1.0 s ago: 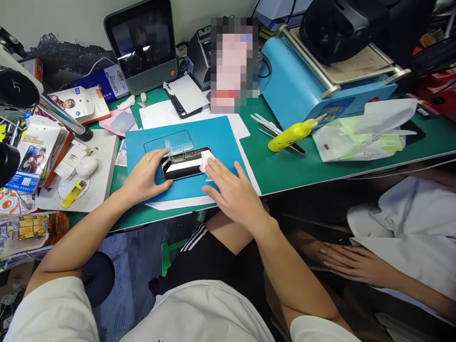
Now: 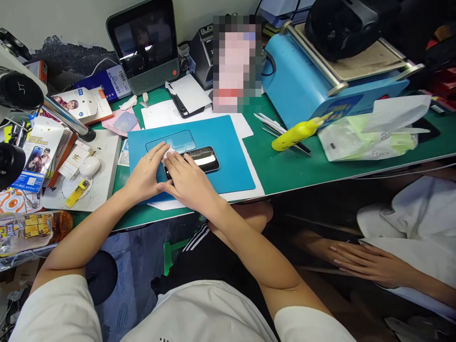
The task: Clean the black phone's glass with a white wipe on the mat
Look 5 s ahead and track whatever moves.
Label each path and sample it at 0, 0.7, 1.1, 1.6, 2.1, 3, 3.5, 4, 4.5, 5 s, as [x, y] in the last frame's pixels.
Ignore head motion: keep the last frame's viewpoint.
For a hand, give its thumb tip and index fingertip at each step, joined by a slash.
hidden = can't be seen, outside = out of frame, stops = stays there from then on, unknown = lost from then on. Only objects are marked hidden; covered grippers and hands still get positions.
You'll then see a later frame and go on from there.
white wipe: [170, 152] [176, 167] [208, 164] [203, 145] [169, 155] [202, 157] [200, 148] [165, 161] [200, 161] [200, 143]
left hand: [173, 180]/[170, 146] [170, 181]/[176, 149] [173, 179]/[177, 150] [172, 178]/[176, 150] [164, 174]/[170, 149] [173, 179]/[176, 153] [173, 180]/[175, 152] [160, 169]/[169, 151] [175, 177]/[176, 155] [176, 179]/[176, 152]
right hand: [154, 182]/[164, 158] [174, 201]/[174, 175] [203, 192]/[202, 167] [194, 168]/[197, 149] [159, 183]/[166, 159] [195, 185]/[198, 160] [186, 175]/[194, 153] [150, 201]/[159, 167] [191, 190]/[194, 163] [181, 170]/[191, 148]

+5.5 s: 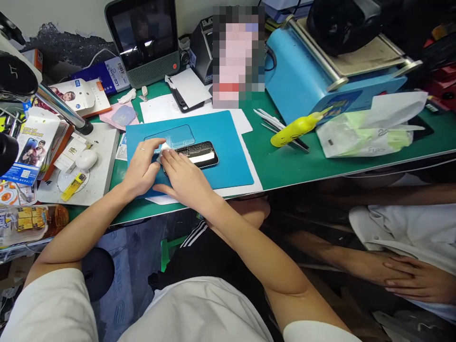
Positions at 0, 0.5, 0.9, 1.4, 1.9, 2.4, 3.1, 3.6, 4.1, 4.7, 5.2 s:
white wipe: [165, 148] [169, 160] [201, 159] [200, 141] [164, 156] [199, 158] [200, 142] [160, 150] [192, 161] [212, 167] hidden
left hand: [155, 166]/[166, 144] [170, 164]/[174, 146] [176, 170]/[176, 149] [173, 174]/[170, 141] [166, 166]/[170, 142] [171, 168]/[175, 145] [159, 168]/[162, 139] [157, 163]/[165, 144] [165, 161]/[171, 150] [156, 154]/[152, 138] [156, 160]/[151, 138]
right hand: [151, 185]/[160, 155] [157, 200]/[165, 168] [190, 187]/[195, 162] [182, 169]/[193, 145] [148, 193]/[158, 161] [186, 189]/[194, 163] [181, 175]/[195, 146] [146, 195]/[156, 160] [183, 192]/[188, 165] [217, 167]/[206, 165] [196, 121]/[195, 128]

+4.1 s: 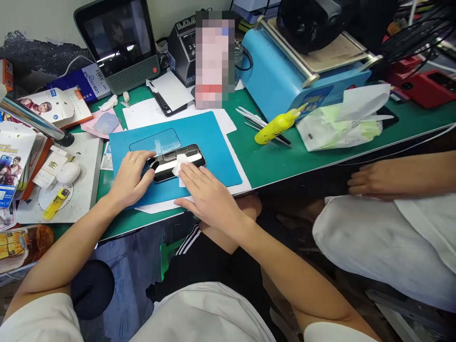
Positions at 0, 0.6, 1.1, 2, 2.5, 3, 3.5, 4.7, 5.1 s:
white wipe: [180, 167] [200, 172] hidden hidden hidden hidden hidden [223, 132] [223, 132]
clear glass screen protector with black rim: [155, 143] [155, 143] [155, 143] [167, 151] [167, 159] [171, 157] [174, 154] [176, 159] [177, 160]
left hand: [152, 170]/[158, 157] [142, 162]/[137, 146] [143, 169]/[136, 146] [146, 158]/[148, 152] [154, 179]/[151, 154] [159, 178]/[155, 155] [156, 180]/[155, 158] [167, 175]/[164, 156] [169, 177]/[165, 160]
right hand: [173, 200]/[177, 171] [204, 171]/[194, 170] [179, 127]/[181, 133] [180, 136]/[182, 144] [189, 135]/[183, 139] [191, 130]/[181, 139] [195, 122]/[184, 135] [200, 166]/[193, 130] [200, 167]/[192, 136]

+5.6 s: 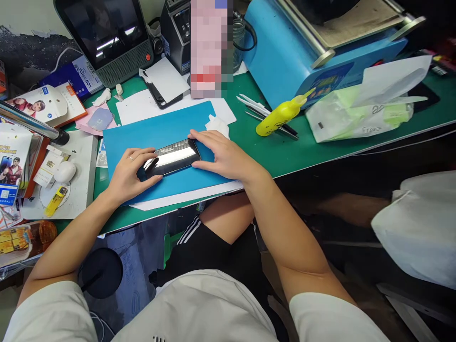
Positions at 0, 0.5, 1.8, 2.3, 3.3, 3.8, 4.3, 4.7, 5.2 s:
white wipe: [217, 125] [217, 125] [217, 125] [217, 125] [217, 125] [217, 125] [217, 125] [211, 129] [204, 137]
left hand: [162, 176]/[158, 158] [162, 176]/[159, 161] [161, 176]/[157, 152] [160, 176]/[156, 149] [163, 177]/[158, 150] [163, 176]/[158, 155] [164, 181]/[154, 149] [161, 178]/[154, 153] [157, 178]/[155, 154]
right hand: [193, 164]/[185, 133] [193, 163]/[184, 134] [194, 164]/[185, 128] [192, 163]/[184, 133] [193, 164]/[183, 136] [191, 164]/[182, 148] [198, 152]/[189, 136] [211, 137]/[203, 138] [210, 137]/[197, 138]

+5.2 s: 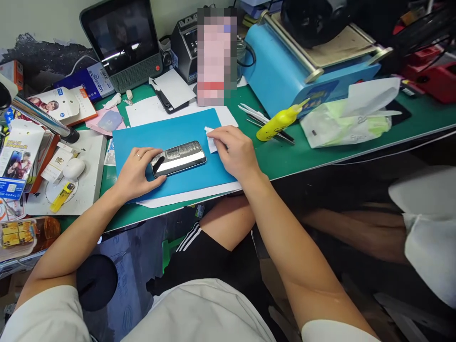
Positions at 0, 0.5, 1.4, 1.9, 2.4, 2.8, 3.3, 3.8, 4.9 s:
white wipe: [211, 139] [213, 139] [188, 150] [158, 159] [187, 155] [158, 154] [157, 155] [168, 166] [185, 163]
left hand: [165, 176]/[163, 154] [165, 179]/[163, 152] [165, 178]/[162, 153] [144, 167]/[152, 151] [140, 167]/[150, 156] [144, 167]/[149, 157] [145, 165]/[151, 152] [145, 165]/[153, 155] [150, 165]/[156, 160]
right hand: [217, 139]/[204, 140] [212, 142]/[207, 146] [186, 165]/[180, 166] [157, 170]/[148, 172] [192, 161]/[179, 162] [157, 162]/[151, 164] [162, 161]/[156, 164] [171, 176]/[161, 178] [186, 177]/[175, 176]

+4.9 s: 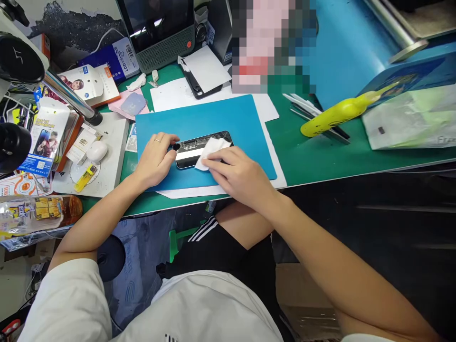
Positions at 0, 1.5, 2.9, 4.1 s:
white wipe: [212, 151] [230, 147] [218, 126] [241, 130]
left hand: [172, 151]/[179, 146] [188, 165]/[187, 141] [190, 169]/[184, 125] [188, 161]/[188, 136]
right hand: [212, 167]/[198, 165] [224, 167]/[211, 157] [209, 145]/[202, 141] [229, 152]/[218, 141]

